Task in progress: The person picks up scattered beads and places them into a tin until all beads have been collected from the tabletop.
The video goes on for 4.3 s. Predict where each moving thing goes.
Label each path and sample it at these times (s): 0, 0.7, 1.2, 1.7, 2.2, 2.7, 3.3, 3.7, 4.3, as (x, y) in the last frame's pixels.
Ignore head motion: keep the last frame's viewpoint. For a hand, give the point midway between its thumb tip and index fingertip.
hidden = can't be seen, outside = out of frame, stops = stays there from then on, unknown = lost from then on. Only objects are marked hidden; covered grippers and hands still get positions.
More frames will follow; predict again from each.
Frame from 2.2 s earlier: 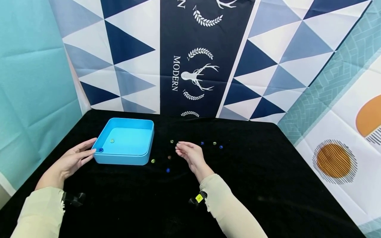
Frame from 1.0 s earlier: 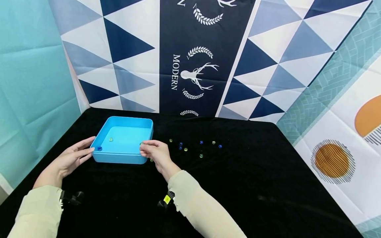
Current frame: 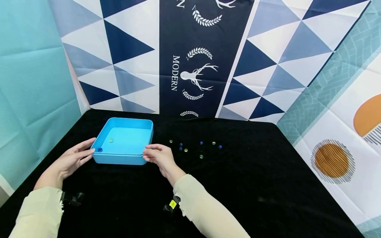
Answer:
right hand: (150, 149) (168, 153) (187, 154) (200, 154) (210, 153) (220, 150) (225, 146) stops

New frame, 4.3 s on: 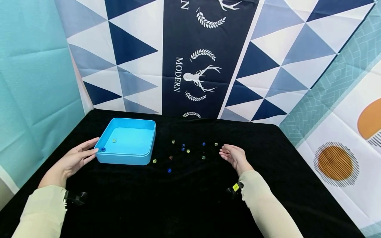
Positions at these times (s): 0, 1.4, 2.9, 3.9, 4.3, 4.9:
blue glass marble: hidden (223, 148) hidden hidden hidden (144, 145)
right hand: (229, 147) (229, 145) (205, 142) (179, 144) (163, 145) (149, 145)

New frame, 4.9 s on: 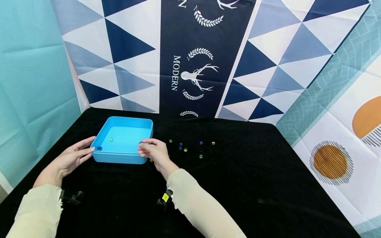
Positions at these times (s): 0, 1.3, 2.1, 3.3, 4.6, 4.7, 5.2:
blue glass marble: (141, 143) (104, 151) stops
right hand: (146, 144) (158, 150) (182, 150) (207, 145) (220, 139) stops

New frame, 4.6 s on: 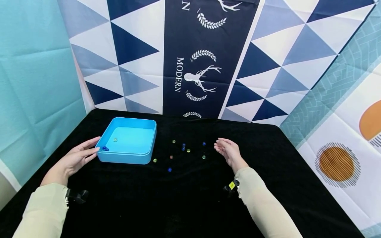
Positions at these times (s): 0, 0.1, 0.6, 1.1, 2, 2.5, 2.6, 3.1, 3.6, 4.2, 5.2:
yellow-green glass marble: hidden hidden hidden hidden (216, 143) (211, 140) (210, 141) hidden hidden hidden (142, 141)
right hand: (224, 140) (224, 140) (222, 140) (221, 142) (221, 142) (219, 139) (217, 139) (208, 141) (199, 142) (181, 140) (148, 142)

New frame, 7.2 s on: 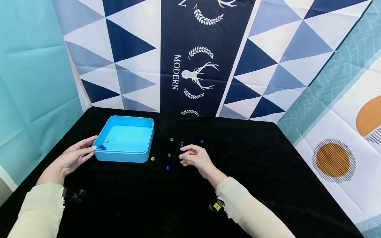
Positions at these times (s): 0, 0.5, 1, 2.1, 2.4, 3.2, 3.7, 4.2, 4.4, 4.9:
clear green glass marble: (201, 155) (201, 155) (201, 155) (201, 153) (197, 150) (183, 148) (170, 143) (154, 140) (149, 140) (106, 144)
right hand: (187, 153) (201, 155) (208, 154) (207, 151) (203, 149) (188, 148) (174, 144) (159, 140) (153, 141) (145, 141)

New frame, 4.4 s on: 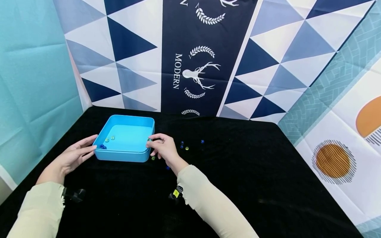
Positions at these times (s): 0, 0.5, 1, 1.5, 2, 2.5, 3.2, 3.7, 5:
clear green glass marble: (150, 139) (106, 143) stops
right hand: (154, 140) (146, 141) (149, 144) (164, 149) (183, 150) (199, 147) (210, 141) stops

